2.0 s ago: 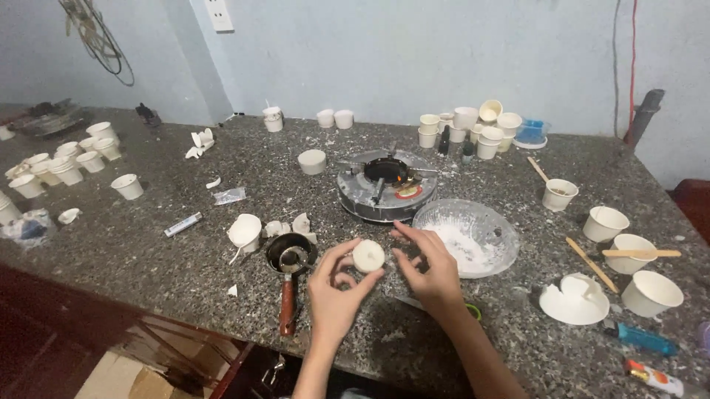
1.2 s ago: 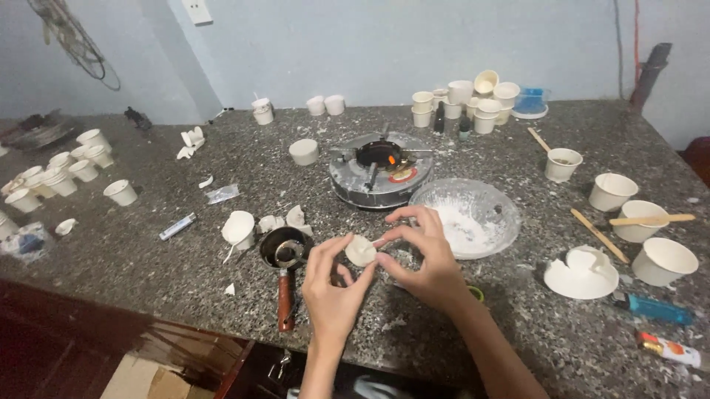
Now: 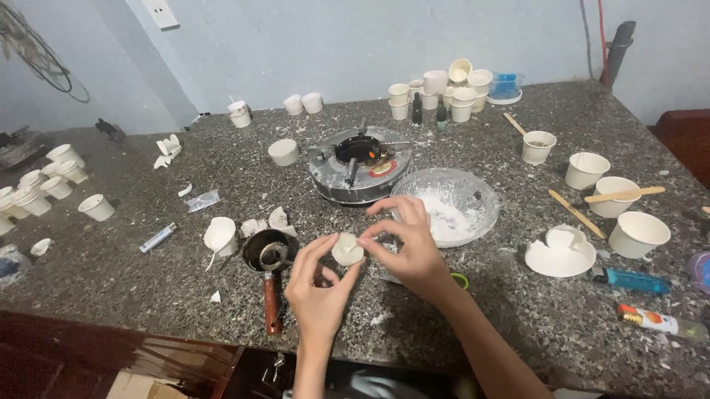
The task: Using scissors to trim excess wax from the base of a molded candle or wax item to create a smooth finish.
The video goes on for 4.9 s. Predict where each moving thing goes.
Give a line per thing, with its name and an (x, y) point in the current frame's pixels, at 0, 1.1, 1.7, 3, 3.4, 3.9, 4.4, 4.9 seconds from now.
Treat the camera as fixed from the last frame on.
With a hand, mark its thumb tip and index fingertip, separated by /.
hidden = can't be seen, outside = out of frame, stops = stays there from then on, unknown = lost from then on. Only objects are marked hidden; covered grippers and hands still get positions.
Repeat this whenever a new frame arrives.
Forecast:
small round white candle with wick: (347, 249) (339, 246) (345, 249) (341, 255) (343, 253) (342, 249) (336, 274) (332, 264)
left hand: (360, 266)/(338, 237) (348, 260)/(325, 232) (354, 265)/(333, 233) (345, 261)/(333, 240) (339, 265)/(332, 238) (339, 265)/(330, 238) (351, 290)/(337, 260) (349, 282)/(322, 249)
right hand: (359, 242)/(364, 244) (347, 260)/(348, 241) (348, 267)/(357, 247) (345, 271)/(349, 244) (347, 276)/(350, 245) (350, 274)/(353, 241) (378, 235)/(385, 196) (379, 236)/(376, 215)

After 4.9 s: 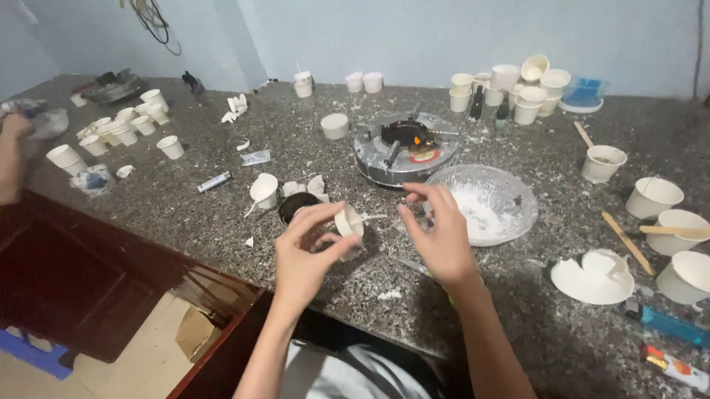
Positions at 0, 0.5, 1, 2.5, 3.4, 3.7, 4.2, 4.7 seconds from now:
small round white candle with wick: (349, 223) (376, 212) (371, 216) (360, 208) stops
left hand: (361, 243)/(344, 207) (368, 213)/(373, 202) (358, 216)/(368, 204) (355, 219)/(362, 196) (349, 216)/(358, 200) (363, 224)/(356, 201) (367, 227)/(366, 201) (352, 216)/(365, 199)
right hand: (401, 210)/(403, 189) (378, 222)/(382, 201) (366, 228)/(373, 206) (368, 223)/(372, 201) (369, 221)/(374, 206) (378, 208)/(374, 202) (374, 216)/(373, 210) (367, 224)/(370, 211)

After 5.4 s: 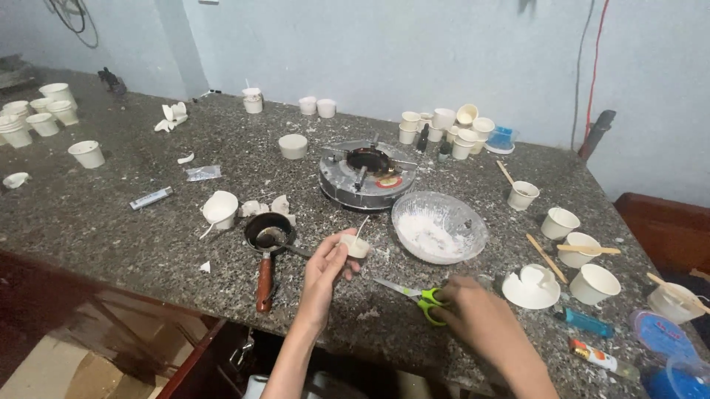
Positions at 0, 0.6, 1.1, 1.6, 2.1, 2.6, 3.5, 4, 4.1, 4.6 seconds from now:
small round white candle with wick: (354, 246) (354, 247) (353, 246) (346, 237) (339, 236) (336, 235) (419, 180) (433, 166) (431, 169) (437, 176)
green-handled scissors: (415, 295) (427, 261) (383, 271) (384, 268) (379, 269) (382, 271) (456, 222) (468, 217) stops
left hand: (347, 248)/(356, 232) (344, 247)/(355, 233) (341, 244)/(351, 233) (345, 250)/(343, 224) (339, 247)/(334, 221) (335, 245)/(332, 221) (416, 189)/(415, 165) (436, 179)/(434, 157) (433, 181)/(426, 166) (441, 193)/(437, 163)
right hand: (433, 315)/(438, 306) (436, 290)/(435, 276) (398, 280)/(401, 273) (394, 292)/(407, 276) (389, 295)/(404, 286) (393, 292)/(405, 290) (467, 251)/(482, 245) (472, 240)/(487, 232) (474, 244)/(489, 232) (470, 250)/(484, 234)

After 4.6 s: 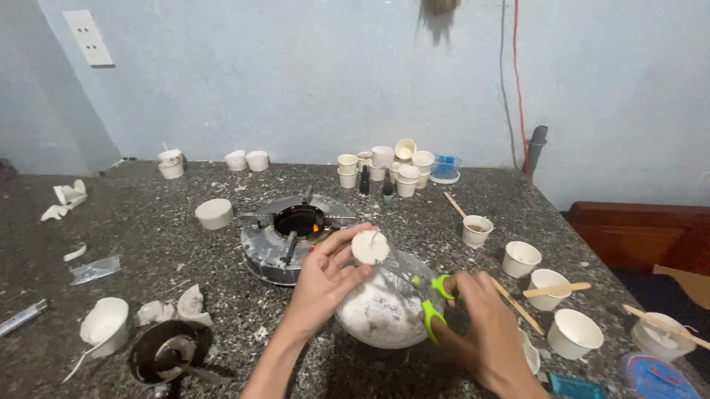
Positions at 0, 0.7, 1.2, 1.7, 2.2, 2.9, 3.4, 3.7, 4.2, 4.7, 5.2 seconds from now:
right hand: (430, 324)/(442, 301) (427, 310)/(448, 316) (434, 309)/(454, 315) (433, 308)/(450, 325) (426, 317)/(449, 324) (426, 317)/(451, 324) (434, 312)/(453, 323) (427, 323)/(451, 324) (434, 310)/(443, 317) (424, 319)/(446, 328) (428, 315)/(450, 328)

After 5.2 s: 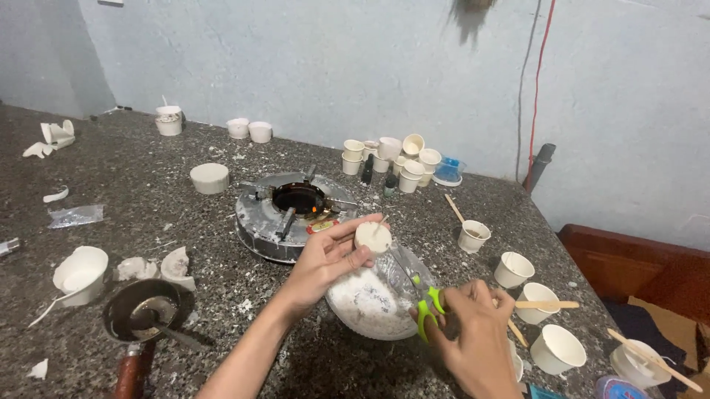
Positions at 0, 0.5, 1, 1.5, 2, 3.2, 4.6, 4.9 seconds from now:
left hand: (376, 256)/(382, 217) (372, 251)/(384, 217) (370, 247)/(383, 214) (365, 244)/(380, 213) (361, 240)/(374, 210) (365, 246)/(382, 216) (358, 231)/(386, 228) (356, 231)/(385, 224)
right hand: (421, 312)/(439, 328) (418, 311)/(430, 322) (415, 311)/(438, 329) (425, 313)/(438, 322) (428, 313)/(435, 321) (419, 316)/(444, 336) (411, 323)/(439, 341) (410, 317)/(441, 341)

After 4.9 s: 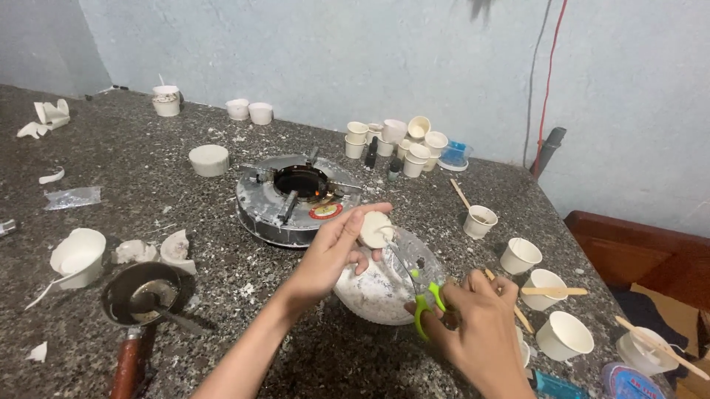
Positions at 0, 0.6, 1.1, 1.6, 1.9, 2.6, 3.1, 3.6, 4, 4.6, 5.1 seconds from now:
left hand: (363, 216)/(392, 209) (360, 212)/(386, 205) (391, 255)/(390, 204) (391, 255)/(400, 221) (385, 247)/(390, 207) (384, 249)/(390, 205) (379, 250)/(384, 206) (382, 250)/(382, 203) (382, 252)/(385, 206) (381, 250)/(384, 204) (378, 246)/(382, 204)

